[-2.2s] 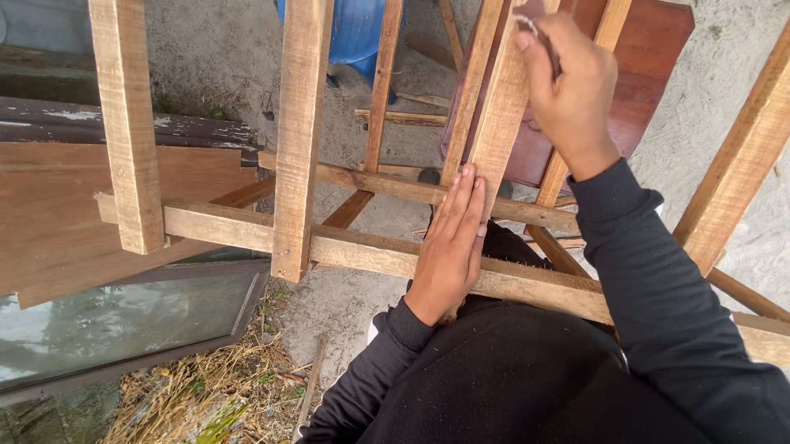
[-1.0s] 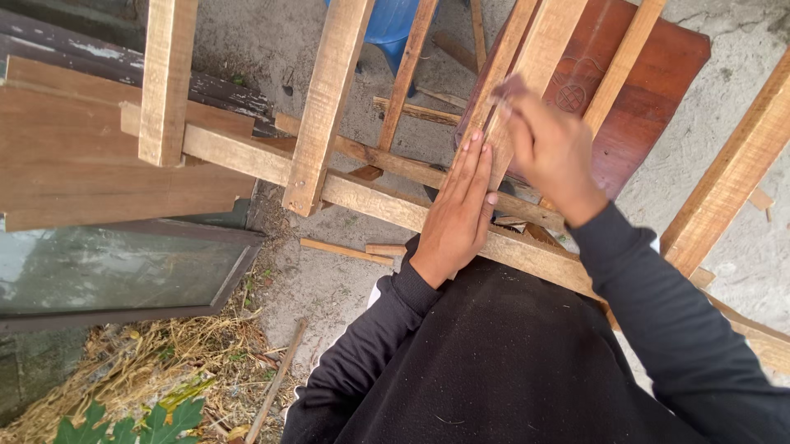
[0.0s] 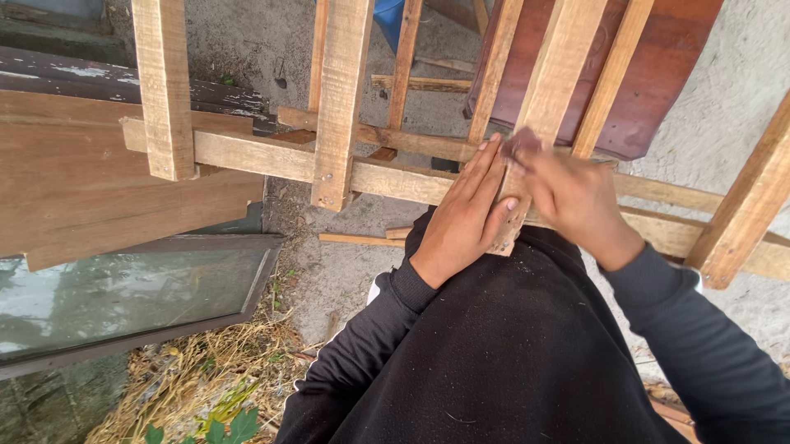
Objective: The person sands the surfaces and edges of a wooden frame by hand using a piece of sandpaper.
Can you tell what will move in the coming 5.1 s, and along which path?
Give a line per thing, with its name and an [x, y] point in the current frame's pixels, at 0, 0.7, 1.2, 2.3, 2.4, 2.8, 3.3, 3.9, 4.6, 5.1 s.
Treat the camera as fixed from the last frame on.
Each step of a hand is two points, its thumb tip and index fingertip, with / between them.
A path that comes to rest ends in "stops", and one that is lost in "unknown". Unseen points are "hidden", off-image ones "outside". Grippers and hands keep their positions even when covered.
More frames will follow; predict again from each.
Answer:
reddish-brown sandpaper piece: [522, 144] [532, 126] [515, 153] [548, 190] [553, 190] [565, 167] [547, 215] [568, 158] [561, 155] [555, 152]
left hand: [515, 201]/[502, 146] [501, 243]/[488, 150] [488, 278]/[490, 153] [523, 199]/[506, 140] [523, 195]/[507, 137] [518, 192]/[510, 141] [514, 193]/[510, 146] [512, 200]/[515, 157] [528, 197]/[542, 166] [510, 188]/[522, 155]
right hand: [529, 162]/[527, 152] [528, 145]/[530, 151] [520, 177]/[516, 181] [543, 196]/[545, 189] [545, 196]/[546, 187] [551, 181]/[552, 181] [542, 215]/[540, 207] [569, 173]/[563, 152] [567, 197]/[563, 185] [553, 167]/[556, 154]

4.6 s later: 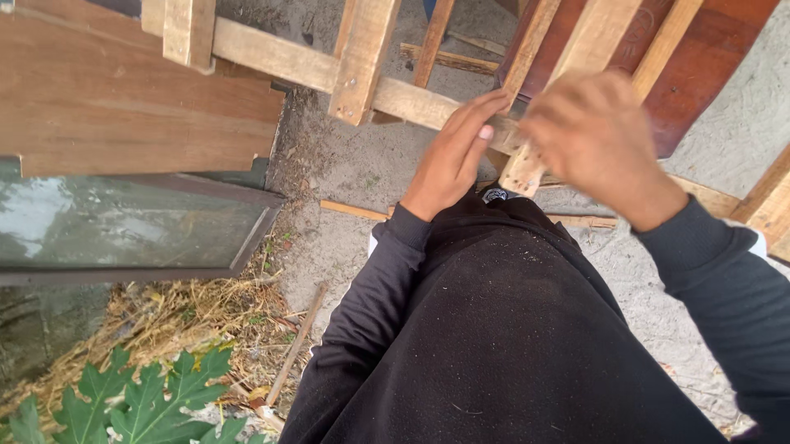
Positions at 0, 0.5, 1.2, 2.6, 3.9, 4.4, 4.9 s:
reddish-brown sandpaper piece: [525, 93] [520, 89] [473, 88] hidden [492, 86] [479, 93] [491, 128]
left hand: [488, 129]/[504, 101] [470, 117]/[485, 85] [429, 93]/[439, 62] [389, 70]/[408, 49] [382, 68]/[403, 49] [381, 57]/[403, 41] [386, 66]/[409, 53]
right hand: [528, 136]/[525, 125] [517, 105]/[520, 91] [469, 95]/[477, 82] [446, 109]/[453, 74] [484, 97]/[498, 77] [470, 93]/[480, 80] [485, 124]/[507, 117]

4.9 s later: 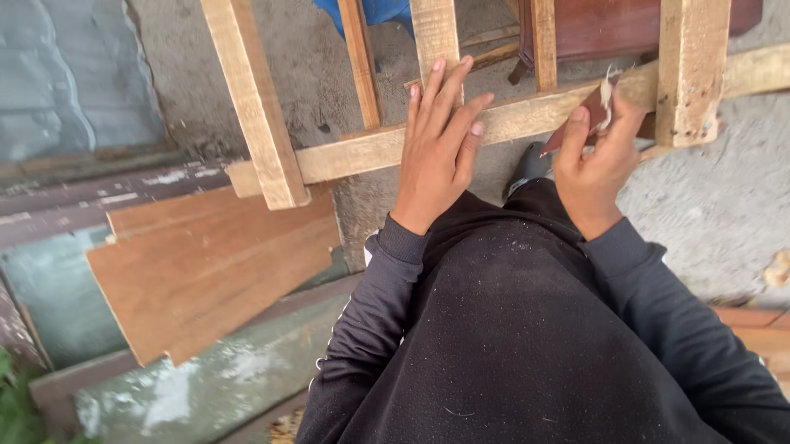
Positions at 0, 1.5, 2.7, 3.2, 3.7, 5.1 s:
reddish-brown sandpaper piece: [592, 113] [520, 166] [552, 159] [505, 166] [496, 156] [584, 147]
left hand: [478, 123]/[491, 99] [468, 156]/[503, 125] [455, 150]/[493, 126] [451, 152]/[496, 123] [453, 146]/[493, 117] [452, 145]/[497, 118]
right hand: [582, 113]/[607, 95] [516, 157]/[526, 154] [544, 152]/[556, 147] [501, 163]/[512, 161] [491, 154]/[506, 152] [578, 146]/[588, 136]

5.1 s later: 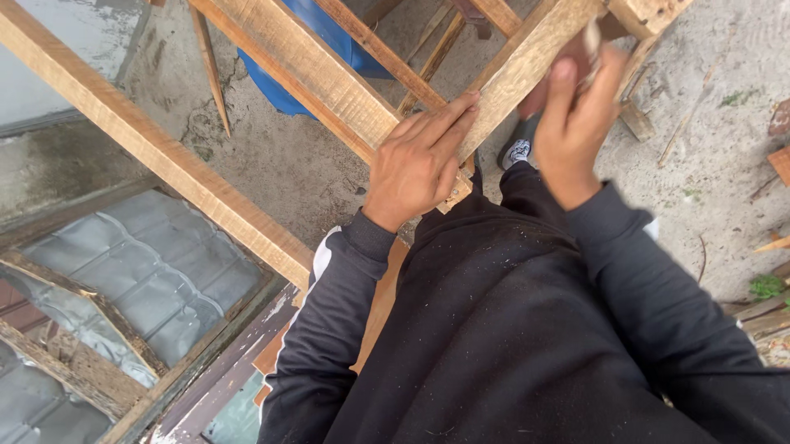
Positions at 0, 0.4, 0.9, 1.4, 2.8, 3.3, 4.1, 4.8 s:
reddish-brown sandpaper piece: [575, 59] [572, 53] [536, 77] [521, 86] [561, 58] [556, 61] [589, 49] [549, 79]
left hand: [452, 154]/[473, 104] [448, 148]/[473, 104] [477, 119]/[483, 97] [483, 115]/[485, 95] [473, 110]/[480, 98] stops
right hand: [568, 64]/[571, 45] [564, 54]/[567, 43] [521, 94]/[531, 90] [513, 106]/[519, 98] [562, 60]/[559, 55] [545, 77]/[548, 78] [571, 51]/[590, 63] [534, 86]/[551, 96]

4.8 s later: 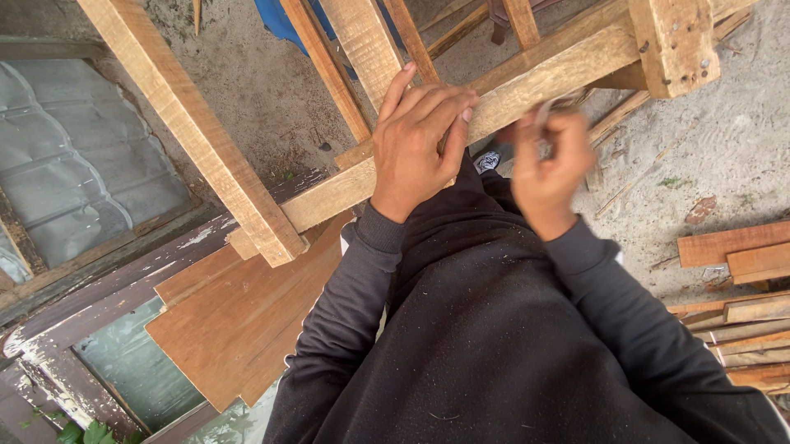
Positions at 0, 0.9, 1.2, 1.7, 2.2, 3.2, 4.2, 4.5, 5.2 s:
reddish-brown sandpaper piece: [543, 116] [537, 121] [583, 97] [549, 124] [475, 140] [594, 90] [587, 98] [532, 119] [572, 108]
left hand: [463, 110]/[474, 101] [457, 111]/[468, 102] [458, 112]/[467, 104] [453, 113]/[464, 109] [444, 113]/[458, 109] [446, 107]/[459, 101] [487, 129]/[504, 94] [483, 126]/[507, 87] [492, 139]/[522, 86]
right hand: [526, 117]/[538, 133] [523, 118]/[533, 129] [570, 91]/[581, 84] [534, 118]/[548, 107] [473, 146]/[475, 137] [575, 81]/[587, 79] [573, 87]/[590, 74] [528, 109]/[537, 103] [562, 105]/[566, 115]

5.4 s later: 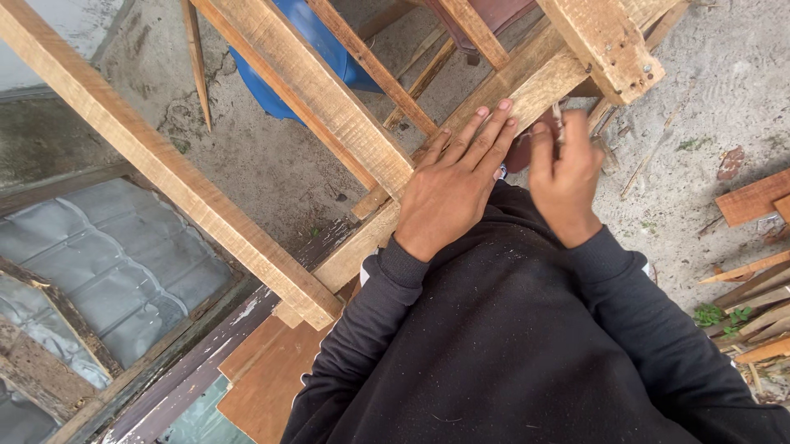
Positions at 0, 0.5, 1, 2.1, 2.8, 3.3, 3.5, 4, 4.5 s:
reddish-brown sandpaper piece: [546, 128] [555, 122] [517, 151] [548, 126] [570, 116] [538, 137] [500, 162] [507, 155] [473, 150]
left hand: [499, 173]/[513, 119] [499, 173]/[509, 120] [492, 168]/[507, 119] [477, 168]/[480, 140] [452, 161]/[465, 150] [462, 146]/[467, 139] [465, 144]/[469, 134] [466, 174]/[478, 151] [452, 170]/[465, 144]
right hand: [540, 125]/[548, 128] [545, 116]/[551, 127] [519, 152]/[518, 156] [539, 126]/[539, 129] [568, 112]/[570, 115] [529, 138]/[530, 143] [495, 162]/[497, 161] [496, 166]/[497, 158] [481, 161]/[484, 165]

